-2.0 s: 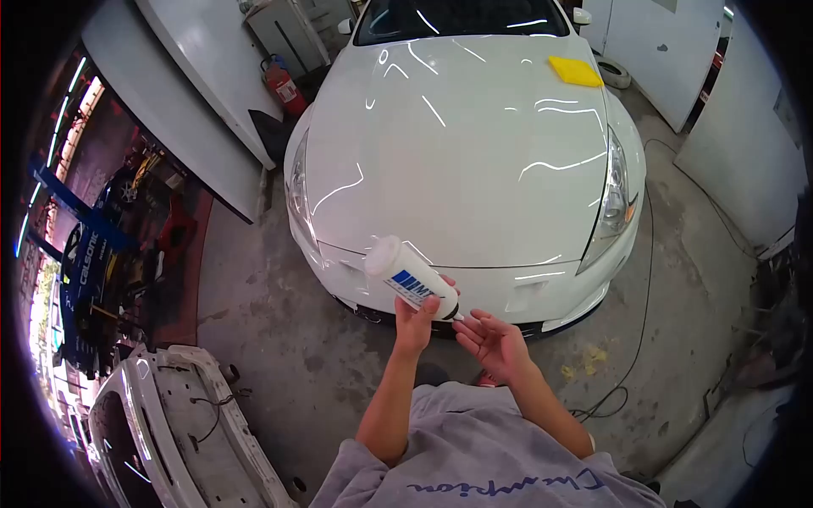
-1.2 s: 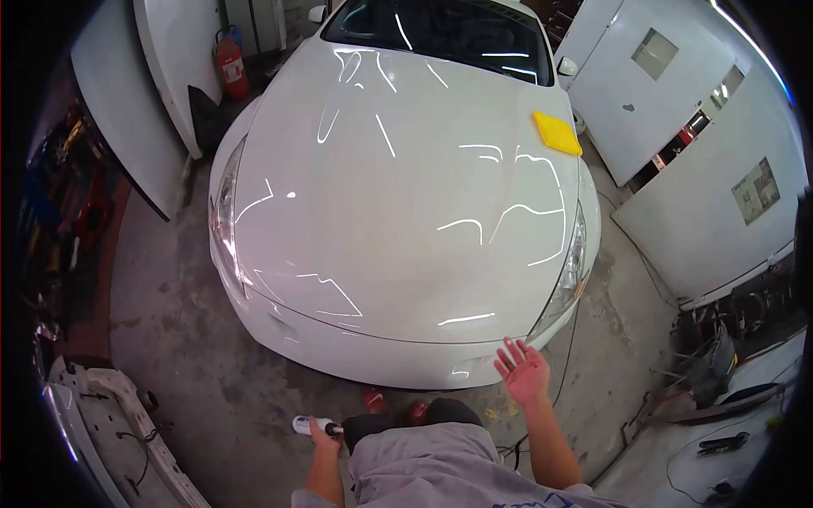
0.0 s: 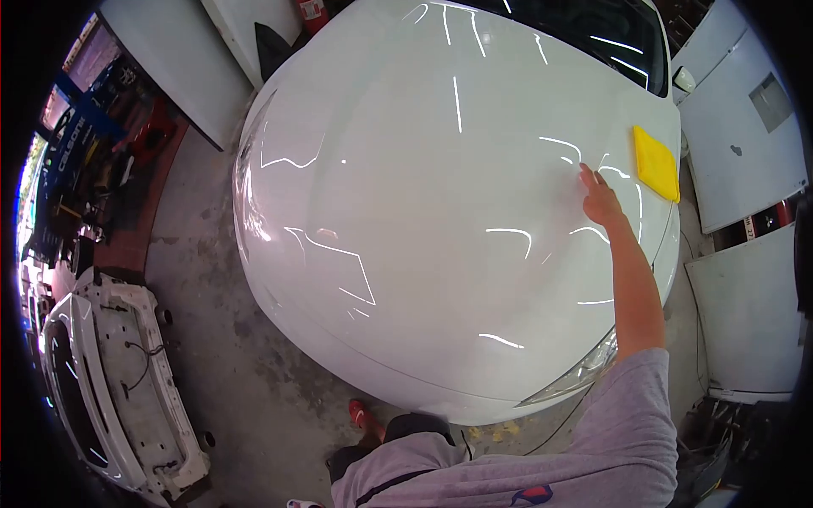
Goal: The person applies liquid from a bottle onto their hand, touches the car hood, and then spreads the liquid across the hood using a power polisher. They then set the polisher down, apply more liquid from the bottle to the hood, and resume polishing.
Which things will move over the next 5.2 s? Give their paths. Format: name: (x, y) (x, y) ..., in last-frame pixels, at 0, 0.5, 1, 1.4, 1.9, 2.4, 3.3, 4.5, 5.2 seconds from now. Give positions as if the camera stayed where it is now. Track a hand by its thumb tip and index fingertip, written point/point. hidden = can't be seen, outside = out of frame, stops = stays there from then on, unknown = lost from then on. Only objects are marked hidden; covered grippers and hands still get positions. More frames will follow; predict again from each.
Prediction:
white squeeze bottle with blue label: (302, 504) (301, 501) (226, 392) (265, 363) (246, 374) (242, 366) (288, 348) (272, 375) (267, 386)
left hand: (296, 500)/(311, 502) (285, 494)/(298, 494) (224, 395)/(239, 379) (276, 387)/(287, 366) (256, 404)/(264, 384) (250, 395)/(260, 377) (309, 367)/(307, 343) (262, 359)/(282, 360) (259, 372)/(276, 374)
right hand: (593, 198)/(584, 163) (554, 256)/(546, 223) (406, 390)/(423, 368) (324, 429)/(333, 412) (292, 434)/(302, 420) (291, 428)/(298, 415) (351, 398)/(351, 387) (570, 235)/(570, 218) (554, 248)/(547, 234)

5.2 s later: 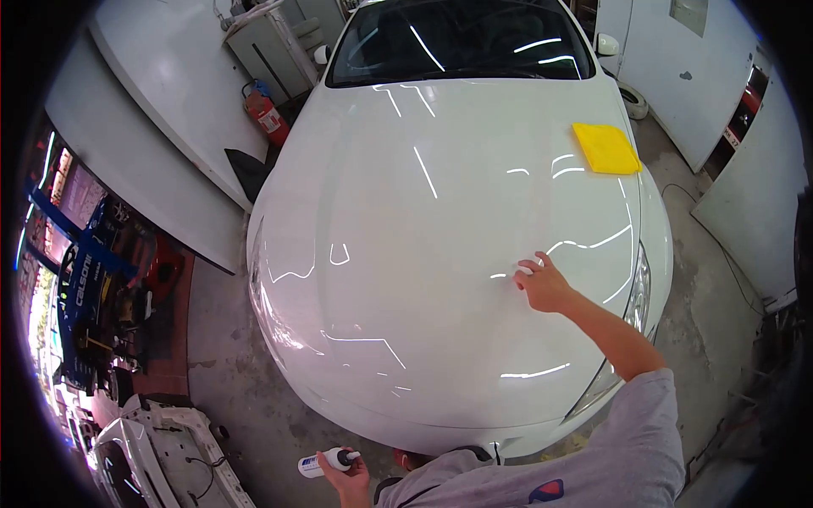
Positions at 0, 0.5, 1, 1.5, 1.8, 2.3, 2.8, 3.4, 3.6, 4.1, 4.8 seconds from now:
white squeeze bottle with blue label: (325, 462) (327, 465) (321, 426) (323, 412) (330, 412) (342, 410) (356, 396) (345, 407) (338, 430) (335, 434) (342, 431)
left hand: (316, 452)/(331, 451) (318, 455)/(334, 454) (327, 424)/(337, 417) (350, 423)/(344, 402) (358, 422)/(348, 403) (367, 416)/(355, 396) (385, 404)/(373, 388) (354, 402)/(359, 398) (342, 424)/(350, 421) (337, 428)/(345, 425) (344, 425)/(353, 423)
right hand: (535, 273)/(523, 264) (537, 254)/(537, 249) (472, 377)/(471, 364) (410, 435)/(409, 419) (417, 436)/(413, 421) (438, 418)/(432, 407) (439, 416)/(431, 406) (515, 323)/(511, 311) (553, 251)/(539, 234) (553, 259)/(540, 244) (556, 213)/(550, 209)

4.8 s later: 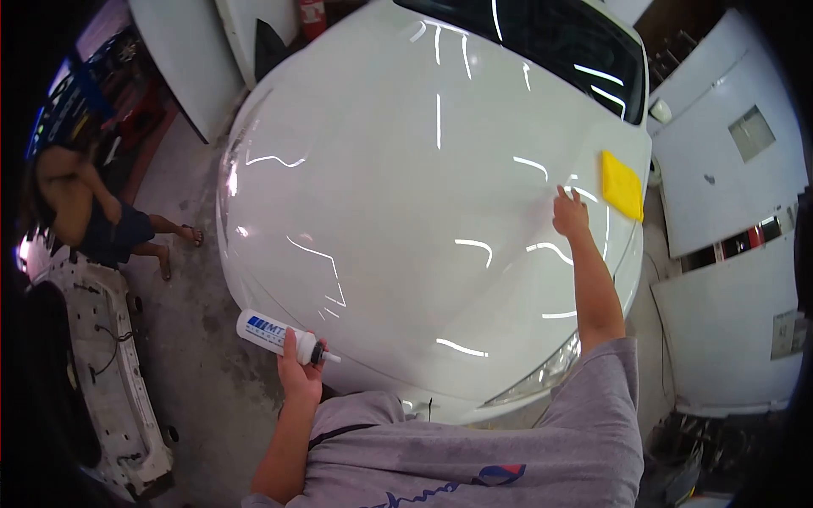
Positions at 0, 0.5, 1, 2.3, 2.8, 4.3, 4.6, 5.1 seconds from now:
white squeeze bottle with blue label: (280, 338) (283, 334) (294, 328) outside outside (431, 474) stops
left hand: (285, 332)/(292, 333) (288, 328)/(297, 329) (299, 325)/(313, 329) outside outside (387, 484)/(387, 483) (385, 486)/(386, 485) (379, 487)/(380, 487)
right hand: (560, 214)/(556, 208) (536, 217)/(536, 205) (463, 311)/(466, 312) outside outside outside outside (388, 489)/(384, 502)

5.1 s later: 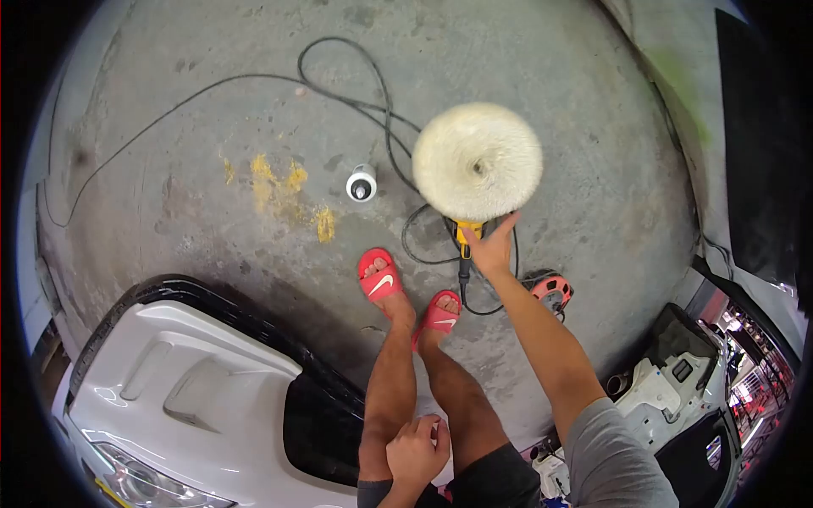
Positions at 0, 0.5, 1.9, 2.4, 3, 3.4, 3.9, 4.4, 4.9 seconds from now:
yellow power polisher with wool pad: (470, 229) (493, 215) outside outside outside outside outside outside outside
left hand: (439, 426)/(436, 425) (439, 431)/(433, 430) outside outside outside unknown
right hand: (468, 232)/(508, 202) (481, 218)/(488, 206) outside outside outside outside outside outside outside

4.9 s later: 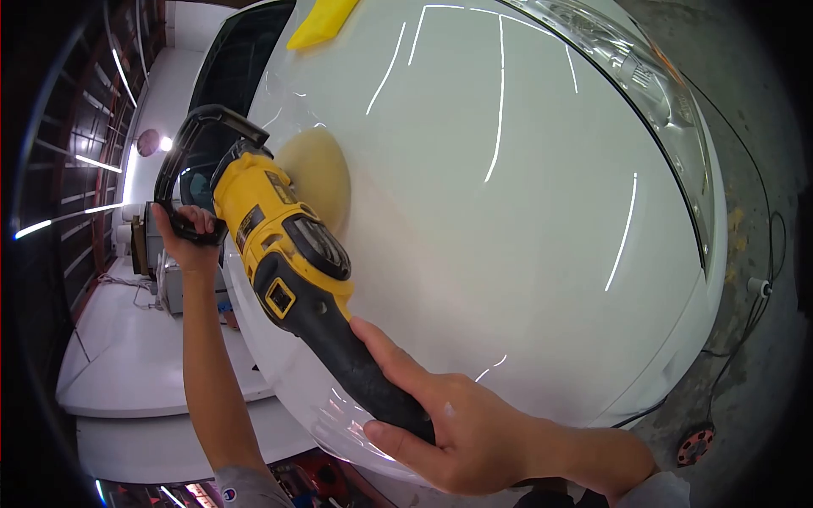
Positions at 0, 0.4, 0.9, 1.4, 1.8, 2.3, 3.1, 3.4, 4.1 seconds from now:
yellow power polisher with wool pad: (264, 213) (274, 233) (288, 257) (320, 345) (323, 377) (254, 257) (356, 214) (305, 213) (271, 280)
left hand: (152, 211)/(190, 221) (153, 222)/(193, 236) (155, 233)/(197, 244) (167, 286)/(216, 296) (214, 347)/(223, 325) (250, 313)/(297, 252) (343, 332)/(403, 282) (260, 280)/(319, 223) (247, 344)/(307, 272)
right hand: (377, 431)/(370, 330) (409, 444)/(395, 346) (435, 464)/(425, 368) outside/(469, 446) outside/(474, 468) (395, 468)/(383, 366) (412, 465)/(380, 354) (404, 448)/(384, 326) outside/(416, 408)

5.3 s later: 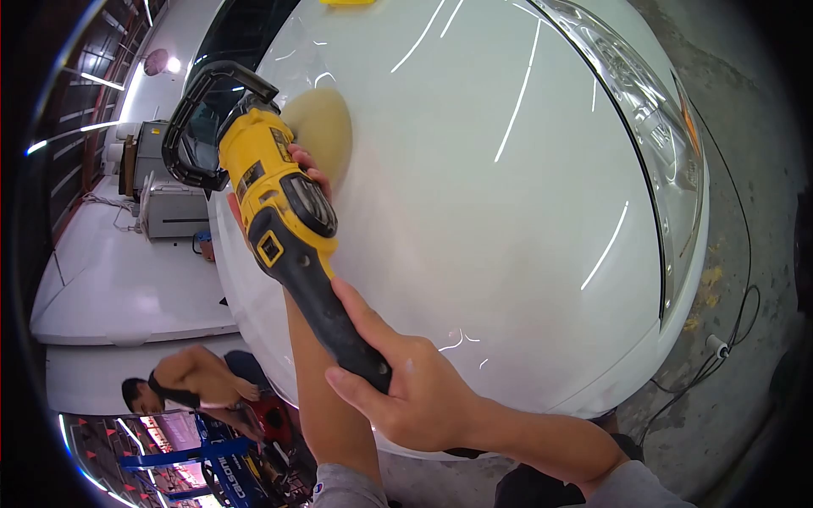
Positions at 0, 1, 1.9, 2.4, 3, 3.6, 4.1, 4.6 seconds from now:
yellow power polisher with wool pad: (264, 171) (282, 220) (341, 340) (368, 386) outside hidden hidden hidden
black power cord: (738, 324) (738, 324) (738, 324) (738, 324) outside hidden hidden hidden
left hand: (225, 192)/(283, 138) (244, 236)/(302, 180) (300, 363)/(366, 293) (331, 415)/(386, 341) unknown
right hand: (337, 374)/(347, 285) (385, 430)/(386, 343) (459, 507)/(461, 449) outside/(485, 474) (564, 502)/(590, 488) unknown

